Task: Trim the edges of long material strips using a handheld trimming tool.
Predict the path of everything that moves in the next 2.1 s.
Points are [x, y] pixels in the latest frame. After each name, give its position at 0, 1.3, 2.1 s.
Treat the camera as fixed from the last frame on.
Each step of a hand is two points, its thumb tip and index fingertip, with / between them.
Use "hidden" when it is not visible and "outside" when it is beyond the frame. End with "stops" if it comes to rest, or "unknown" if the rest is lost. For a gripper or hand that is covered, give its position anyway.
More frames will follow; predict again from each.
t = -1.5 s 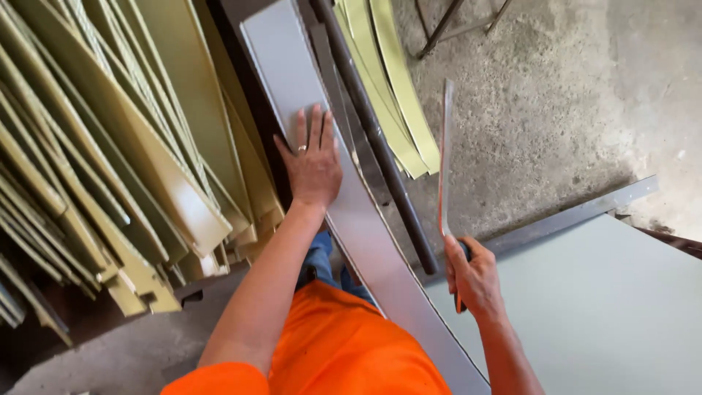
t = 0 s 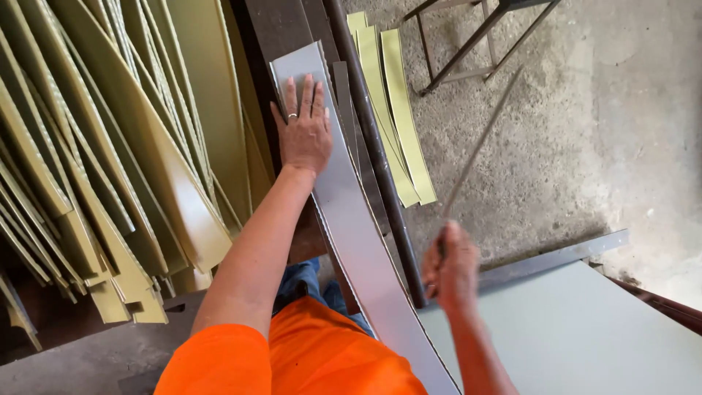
long flat metal tool with black handle: [461, 187] [402, 171] [367, 174]
left hand: [325, 114]/[318, 84] [327, 113]/[320, 85] [322, 89]/[314, 58]
right hand: [449, 228]/[434, 251] [399, 211]/[400, 232] [390, 189]/[393, 210]

